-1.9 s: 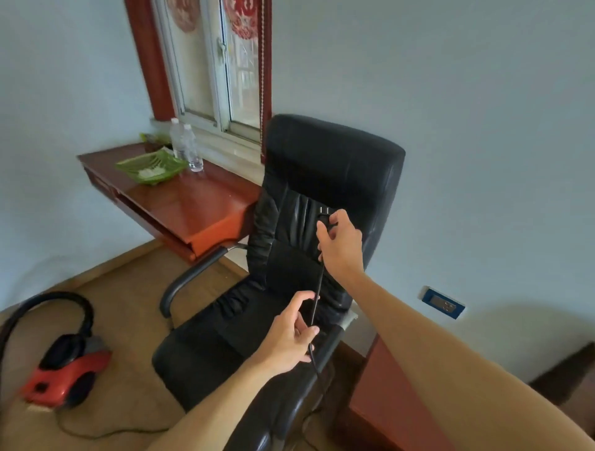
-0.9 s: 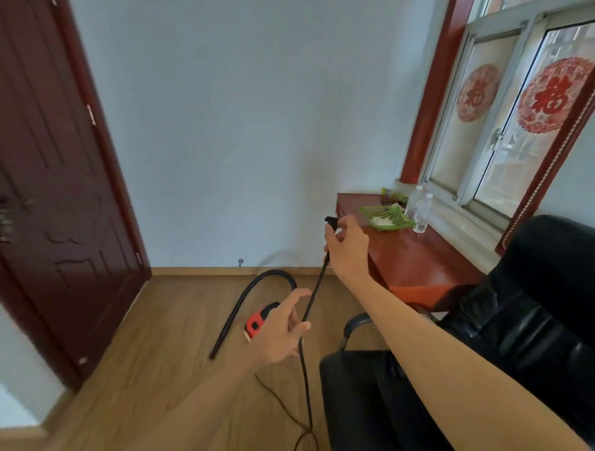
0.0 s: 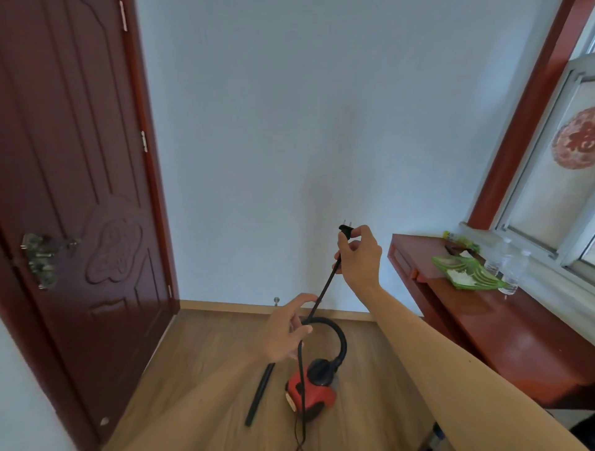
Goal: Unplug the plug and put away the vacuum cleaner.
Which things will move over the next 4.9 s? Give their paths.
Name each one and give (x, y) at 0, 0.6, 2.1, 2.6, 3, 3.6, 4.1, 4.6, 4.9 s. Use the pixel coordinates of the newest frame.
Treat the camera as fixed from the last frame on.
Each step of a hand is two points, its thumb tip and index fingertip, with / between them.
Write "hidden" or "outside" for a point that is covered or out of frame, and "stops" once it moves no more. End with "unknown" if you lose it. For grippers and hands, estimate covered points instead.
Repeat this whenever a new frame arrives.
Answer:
black power plug with cord: (346, 232) (325, 212) (338, 259) (346, 313) (336, 345) (331, 359) stops
left hand: (309, 324)/(319, 297) (299, 266)/(305, 251) (306, 286)/(316, 279) (314, 332)/(324, 327) (305, 360)/(313, 356) (303, 375)/(306, 370) (301, 362)/(294, 361) (292, 338)/(289, 329) (292, 338)/(292, 335)
right hand: (342, 233)/(348, 236) (323, 214)/(326, 216) (336, 259)/(336, 260) (343, 312)/(344, 312) (335, 344)/(335, 342) (331, 357)/(331, 360) (329, 358)/(331, 362) (325, 357)/(331, 364) (323, 359)/(328, 364)

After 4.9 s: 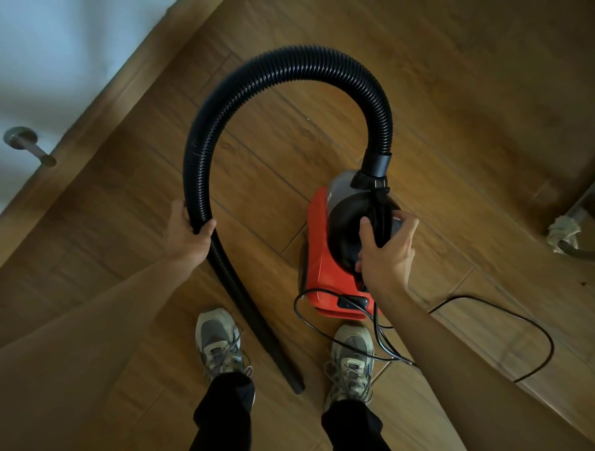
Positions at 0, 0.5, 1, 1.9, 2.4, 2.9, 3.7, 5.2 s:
red and black vacuum cleaner with hose: (344, 247) (344, 247) (421, 205) hidden hidden hidden hidden hidden
black power plug with cord: (379, 203) (397, 178) outside hidden hidden hidden hidden hidden
left hand: (213, 219)/(199, 210) (228, 187)/(207, 174) (242, 19)/outside unknown
right hand: (365, 217)/(388, 215) (389, 196)/(403, 194) outside unknown

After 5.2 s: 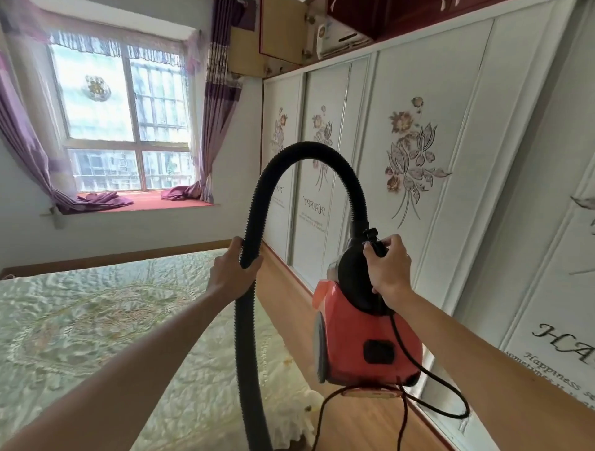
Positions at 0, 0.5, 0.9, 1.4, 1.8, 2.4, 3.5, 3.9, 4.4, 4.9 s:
red and black vacuum cleaner with hose: (364, 327) (348, 265) (347, 241) (347, 215) (330, 209) (305, 194) (279, 183) (265, 183) (261, 184) (258, 195)
black power plug with cord: (372, 237) (355, 213) (352, 198) (344, 180) (327, 179) (302, 171) (276, 167) (264, 171) (261, 174) (257, 189)
left hand: (260, 256)/(249, 248) (285, 225)/(278, 218) (293, 211)/(287, 206) (299, 199)/(293, 196) (289, 194)/(283, 193) (272, 182)/(267, 181) (254, 174)/(250, 173) (244, 174)/(241, 173) (243, 177)/(240, 176) (241, 190)/(238, 189)
right hand: (369, 242)/(380, 247) (353, 216)/(360, 219) (351, 201)/(356, 204) (343, 182)/(347, 185) (325, 181)/(329, 183) (301, 172)/(304, 174) (276, 168)/(278, 170) (264, 172)/(266, 173) (261, 175)/(262, 177) (257, 190)/(259, 191)

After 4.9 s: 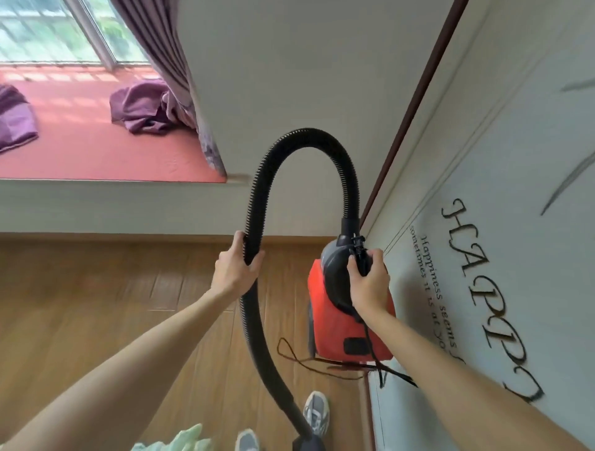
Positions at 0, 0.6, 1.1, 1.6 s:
red and black vacuum cleaner with hose: (344, 309) (319, 284) (317, 278) (319, 277)
black power plug with cord: (358, 245) (336, 254) (330, 257) (329, 255)
left hand: (262, 250)/(250, 240) (282, 268)/(276, 264) (284, 273)/(278, 271) (288, 267)/(283, 266)
right hand: (354, 255)/(361, 256) (331, 260)/(335, 261) (327, 262)/(331, 263) (326, 260)/(329, 261)

